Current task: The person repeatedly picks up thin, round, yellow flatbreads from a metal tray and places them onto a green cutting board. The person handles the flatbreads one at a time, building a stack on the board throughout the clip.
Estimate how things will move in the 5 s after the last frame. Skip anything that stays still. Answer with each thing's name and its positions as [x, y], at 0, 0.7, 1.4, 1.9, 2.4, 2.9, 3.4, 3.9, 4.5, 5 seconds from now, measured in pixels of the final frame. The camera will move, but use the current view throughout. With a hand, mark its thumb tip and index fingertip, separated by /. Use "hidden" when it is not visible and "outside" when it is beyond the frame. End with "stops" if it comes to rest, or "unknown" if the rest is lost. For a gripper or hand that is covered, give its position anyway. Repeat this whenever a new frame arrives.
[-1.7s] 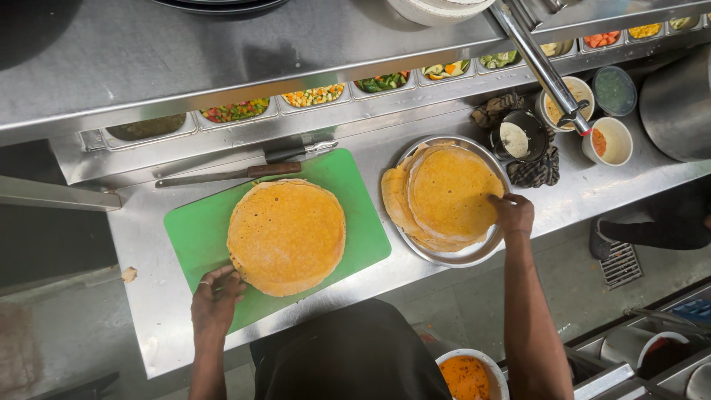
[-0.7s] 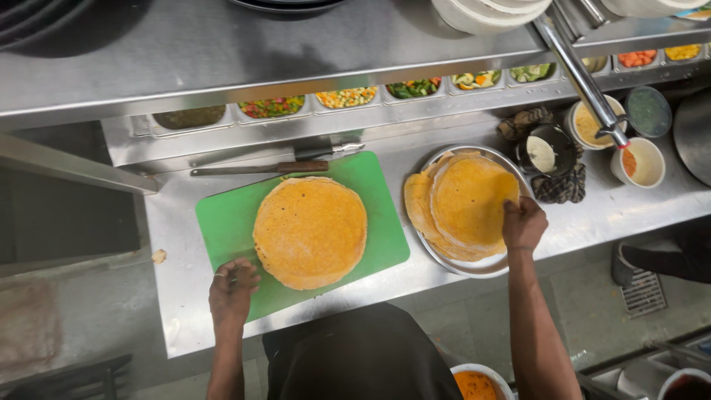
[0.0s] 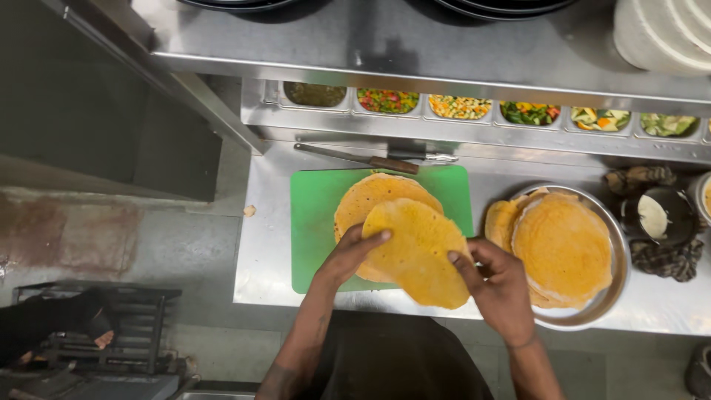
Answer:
round yellow flatbread: [417, 251] [383, 225] [390, 218] [390, 218] [390, 218] [390, 218] hidden hidden hidden hidden
round yellow flatbread: [562, 248] [562, 248] [562, 248] [560, 234] [572, 223] [405, 259] [389, 227] [384, 220] [393, 217] [393, 217]
left hand: [388, 233]/[390, 223] [347, 225]/[340, 221] [322, 244]/[319, 235] [322, 247]/[320, 239] [359, 233]/[357, 215] [362, 246]/[363, 244] [350, 216]/[341, 204] [338, 216]/[328, 206] [318, 236]/[305, 225] [318, 237]/[305, 225]
right hand: [454, 253]/[454, 255] [427, 229]/[433, 218] [594, 254]/[609, 257] [595, 255]/[606, 256] [581, 222]/[582, 211] [448, 252]/[445, 241] [429, 212]/[438, 198] [438, 223]/[445, 208] [597, 250]/[602, 247] [595, 242]/[601, 240]

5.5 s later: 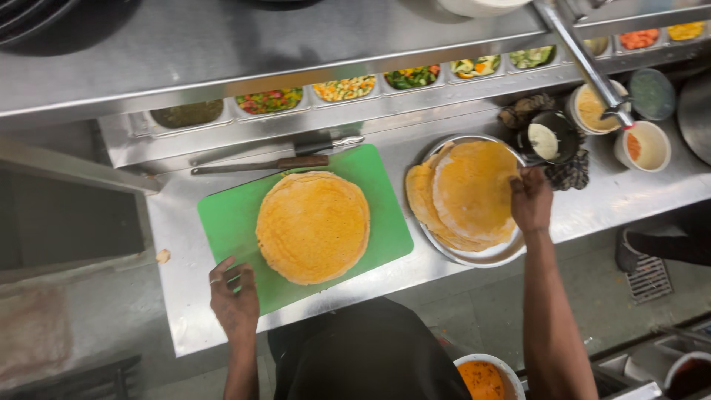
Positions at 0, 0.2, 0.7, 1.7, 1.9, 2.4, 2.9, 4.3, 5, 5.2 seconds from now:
round yellow flatbread: [478, 187] [462, 193] [327, 275] [303, 228] [303, 228] [303, 228] [303, 228] [303, 228] hidden hidden
round yellow flatbread: hidden hidden [476, 198] [476, 198] [476, 198] [458, 192] [460, 197] [321, 275] [311, 231] [311, 232]
left hand: [247, 268]/[232, 259] [276, 254]/[263, 237] [300, 280]/[309, 263] [265, 252]/[253, 245] [266, 268]/[255, 257] [264, 294]/[254, 282] [278, 285]/[269, 273] [298, 264]/[306, 248] [273, 239]/[266, 226] [269, 243]/[259, 233]
right hand: [510, 176]/[514, 172] [487, 183]/[484, 175] [371, 257]/[363, 247] [412, 206]/[414, 197] [496, 198]/[514, 195] [488, 192]/[503, 191] [496, 200]/[508, 200] [373, 259]/[373, 243] [365, 224]/[372, 210] [371, 226]/[377, 214]

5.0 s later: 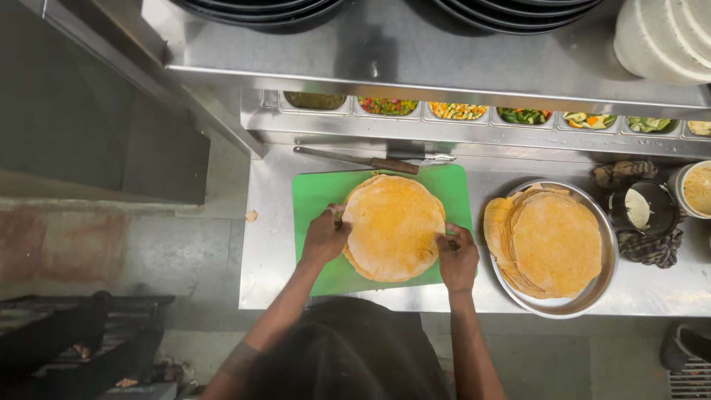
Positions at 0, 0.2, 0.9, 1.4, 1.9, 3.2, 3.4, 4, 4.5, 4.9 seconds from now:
round yellow flatbread: [557, 241] [557, 241] [543, 238] [559, 244] [551, 236] [397, 259] [384, 225] [384, 221] [378, 220] [378, 220]
left hand: [349, 224]/[344, 210] [343, 226]/[336, 214] [332, 226]/[322, 216] [335, 230]/[324, 220] [334, 226]/[326, 216] [362, 236]/[360, 225] [353, 213]/[340, 201] [344, 216]/[334, 210] [340, 210]/[335, 206] [338, 211]/[332, 210]
right hand: [438, 235]/[447, 224] [442, 239]/[450, 230] [567, 253]/[575, 262] [588, 254]/[603, 265] [599, 254]/[608, 255] [441, 241]/[434, 232] [431, 214]/[431, 204] [436, 215]/[441, 204] [574, 248]/[587, 250] [578, 253]/[586, 256]

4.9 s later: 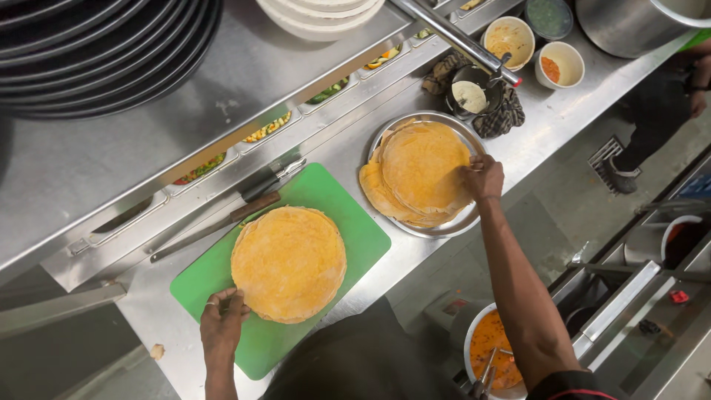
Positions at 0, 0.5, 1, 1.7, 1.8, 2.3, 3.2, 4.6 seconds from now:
round yellow flatbread: [427, 167] [430, 164] [330, 256] [282, 273] [280, 271] [270, 268] stops
round yellow flatbread: hidden hidden [419, 174] [419, 174] [419, 174] [419, 174] [426, 168] [293, 296]
left hand: [238, 293]/[236, 293] [231, 283]/[219, 275] [283, 271]/[280, 247] [249, 291]/[245, 283] [247, 293]/[240, 286] [245, 292]/[236, 288] [240, 296]/[217, 291] [257, 310]/[250, 285]
right hand: [462, 167]/[470, 164] [463, 148]/[467, 141] [363, 233]/[356, 219] [329, 243]/[331, 228] [331, 242]/[332, 227] [376, 223]/[374, 213] [461, 154]/[467, 154] [336, 258]/[328, 248]

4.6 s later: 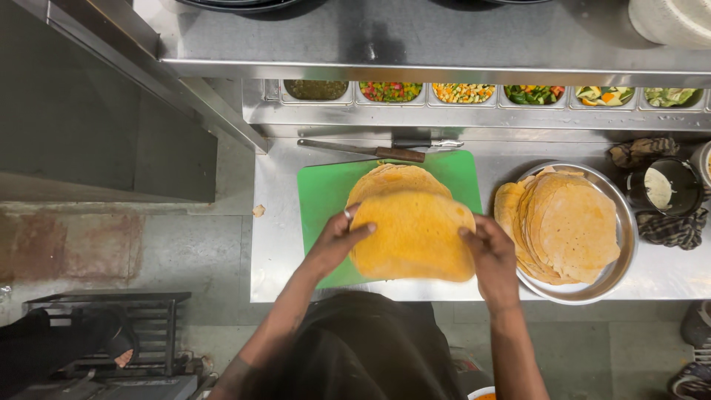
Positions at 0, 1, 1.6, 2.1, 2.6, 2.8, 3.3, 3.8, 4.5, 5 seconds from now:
round yellow flatbread: [412, 236] [400, 215] [400, 218] [389, 215] [389, 215] [389, 215] [389, 215] [389, 215] hidden hidden
round yellow flatbread: [578, 228] [578, 228] [578, 228] [578, 228] [578, 228] [572, 226] [630, 225] [481, 235] [406, 219] [407, 206]
left hand: [372, 228]/[372, 206] [359, 225]/[349, 208] [351, 209]/[349, 208] [355, 204]/[350, 202] [353, 201]/[345, 204] [353, 201]/[344, 204] [363, 197]/[351, 192] [414, 224]/[410, 199] [364, 212]/[357, 205] [354, 212]/[344, 206]
right hand: [462, 232]/[460, 220] [450, 220]/[454, 216] [449, 223]/[449, 224] [452, 225]/[457, 222] [614, 247]/[614, 247] [615, 251]/[613, 253] [678, 240]/[686, 239] [541, 218]/[540, 209] [453, 220]/[455, 214] [472, 229]/[472, 225]

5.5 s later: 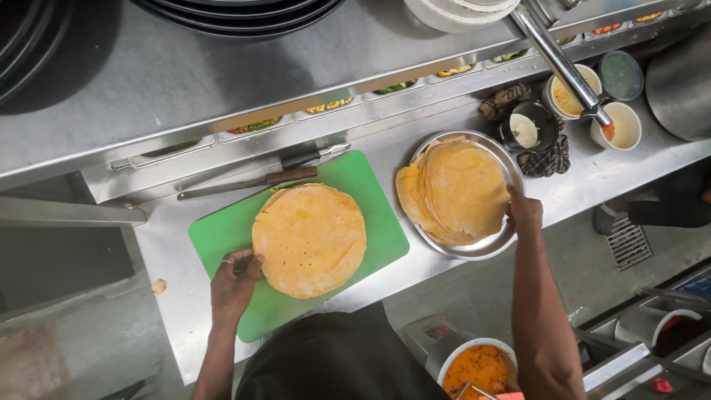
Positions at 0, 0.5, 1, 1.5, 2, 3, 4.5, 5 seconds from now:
round yellow flatbread: [467, 189] [471, 186] [393, 245] [309, 293] [299, 254] [302, 226] [302, 226] hidden
round yellow flatbread: hidden hidden hidden [461, 194] [461, 194] [463, 180] [298, 274] [298, 240]
left hand: [261, 258]/[249, 254] [260, 259]/[248, 257] [294, 238]/[266, 216] [313, 278]/[311, 257] [277, 262]/[263, 250] [256, 270]/[248, 261] [286, 262]/[282, 242] [269, 256]/[258, 247]
right hand: [509, 186]/[511, 203] [513, 183]/[517, 191] [503, 183]/[505, 181] [399, 234]/[395, 227] [364, 226]/[367, 216] [494, 181]/[504, 183] [359, 238]/[355, 230] [355, 233]/[361, 217]

